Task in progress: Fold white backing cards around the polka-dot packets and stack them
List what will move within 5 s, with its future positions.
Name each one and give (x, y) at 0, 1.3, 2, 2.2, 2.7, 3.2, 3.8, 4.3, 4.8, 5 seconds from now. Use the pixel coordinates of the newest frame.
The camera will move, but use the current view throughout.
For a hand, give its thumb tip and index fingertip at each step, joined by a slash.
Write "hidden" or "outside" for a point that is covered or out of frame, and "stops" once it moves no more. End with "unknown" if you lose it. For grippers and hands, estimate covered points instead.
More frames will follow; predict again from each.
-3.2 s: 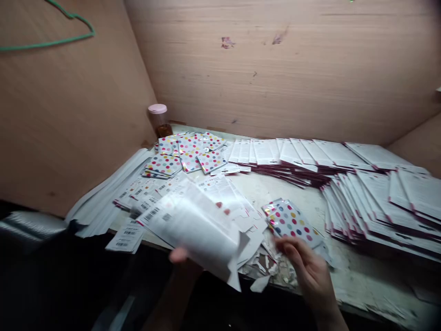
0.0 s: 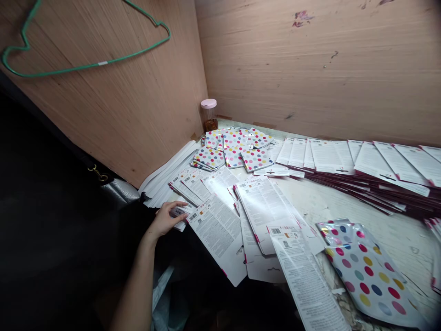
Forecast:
white printed card sleeve: hidden (320, 309) (289, 254) (288, 254) (287, 254) (289, 250) (294, 244) hidden hidden hidden
left hand: (188, 214)/(186, 206) (275, 232)/(271, 212) (296, 280)/(300, 266) (287, 324)/(299, 282) (291, 324)/(297, 275) (287, 306)/(292, 295) (287, 292)/(300, 286) (236, 223)/(236, 206) (173, 220)/(183, 208) (181, 221)/(192, 212)

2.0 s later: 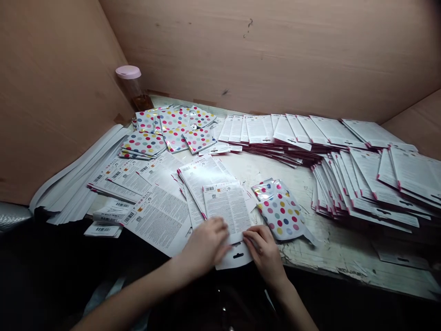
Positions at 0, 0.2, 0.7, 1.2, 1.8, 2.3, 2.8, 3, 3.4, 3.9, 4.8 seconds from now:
white printed card sleeve: (228, 221) (229, 221) (229, 221) (229, 217) (227, 211) hidden hidden hidden hidden hidden hidden
white printed card sleeve: (160, 219) (160, 219) (160, 219) (160, 219) (160, 219) (160, 219) (160, 219) (153, 228) (158, 215) (161, 211) (168, 213)
left hand: (232, 240)/(235, 227) (229, 275)/(236, 240) (233, 274)/(234, 236) (227, 263)/(231, 252) (221, 254)/(232, 245) (167, 211)/(158, 194) (93, 232)/(106, 213) (109, 228)/(124, 213) (118, 219)/(123, 218) (121, 220)/(122, 215) (95, 228)/(93, 216)
right hand: (250, 236)/(243, 233) (251, 239)/(245, 237) (245, 235)/(244, 240) (246, 259)/(241, 256) (246, 255)/(235, 238) unknown

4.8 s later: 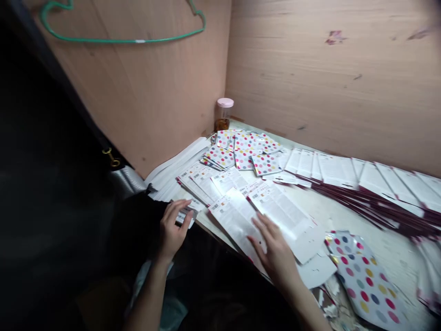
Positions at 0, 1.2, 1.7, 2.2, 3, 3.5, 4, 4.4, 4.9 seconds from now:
white printed card sleeve: (238, 223) (291, 233) (295, 263) (291, 246) (287, 226) (286, 226) (321, 280) (309, 247) (314, 232)
polka-dot foil packet: (365, 280) (365, 280) (365, 280) (365, 280) (362, 320) (355, 310) hidden hidden hidden
left hand: (192, 213)/(193, 203) (306, 264)/(281, 227) unknown
right hand: (254, 235)/(255, 219) (355, 275)/(338, 266) (370, 298)/(323, 271) (387, 312)/(365, 284) outside (348, 329)/(365, 293) unknown

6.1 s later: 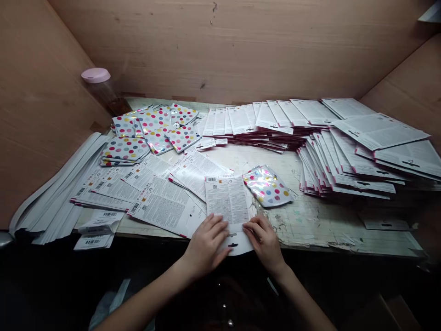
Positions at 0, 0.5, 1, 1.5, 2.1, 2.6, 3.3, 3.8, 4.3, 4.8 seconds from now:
white printed card sleeve: (228, 211) (226, 210) (226, 209) (228, 207) (408, 143) (392, 126) (439, 124) stops
white printed card sleeve: (165, 207) (165, 207) (165, 207) (165, 207) (166, 205) (166, 207) (124, 213) (162, 242) (171, 225) (177, 213)
left hand: (229, 237)/(235, 225) (228, 259)/(232, 233) (222, 253)/(231, 240) (214, 249)/(230, 240) (177, 210)/(150, 201) (166, 210)/(131, 202) (100, 224)/(79, 221) unknown
right hand: (248, 227)/(243, 226) (243, 226)/(241, 230) (244, 253)/(240, 250) (238, 244)/(234, 231) (380, 142)/(385, 135) (421, 131)/(399, 131) (229, 226)/(222, 220) (215, 228)/(210, 226) (254, 203)/(250, 199) (278, 208)/(269, 190)

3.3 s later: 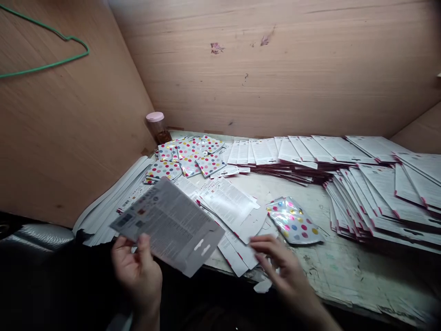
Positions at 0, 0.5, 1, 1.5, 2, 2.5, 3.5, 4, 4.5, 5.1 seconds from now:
white printed card sleeve: (169, 225) (203, 257) (208, 244) (212, 233) (213, 228) (204, 225) (212, 232) (215, 234) (236, 244) (247, 232)
polka-dot foil packet: (294, 222) (294, 222) (293, 217) (288, 218) (271, 247) (265, 261) (253, 304) (249, 288) hidden hidden
right hand: (259, 255)/(251, 247) (244, 255)/(238, 252) (283, 235)/(277, 230) (310, 244)/(298, 223) (308, 284)/(294, 258) (275, 291)/(251, 264) (265, 275)/(259, 257) (270, 320)/(252, 293) (244, 270)/(235, 243) (269, 249)/(264, 249)

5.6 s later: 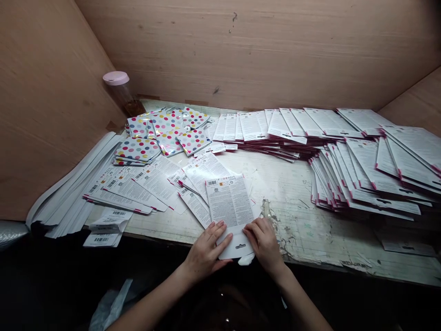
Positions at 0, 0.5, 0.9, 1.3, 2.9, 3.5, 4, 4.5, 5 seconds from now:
white printed card sleeve: (230, 211) (233, 214) (230, 209) (230, 219) hidden hidden hidden outside outside
bunch of polka-dot packets: (137, 151) (137, 151) (137, 151) (137, 151) (137, 151) (138, 151) (140, 150) (269, 182) (266, 187)
bunch of polka-dot packets: (193, 142) (193, 142) (193, 142) (193, 142) (157, 143) (150, 127) (129, 109) (289, 182) (300, 190)
left hand: (231, 262)/(235, 236) (227, 264)/(233, 243) (225, 247)/(230, 237) (215, 256)/(229, 248) (154, 182)/(151, 172) unknown
right hand: (248, 227)/(245, 231) (249, 282)/(248, 275) (243, 233)/(244, 235) (270, 251)/(266, 234) (180, 160)/(161, 144) (162, 140)/(154, 128) (174, 131)/(160, 119) (282, 191)/(279, 184) (270, 192)/(276, 180)

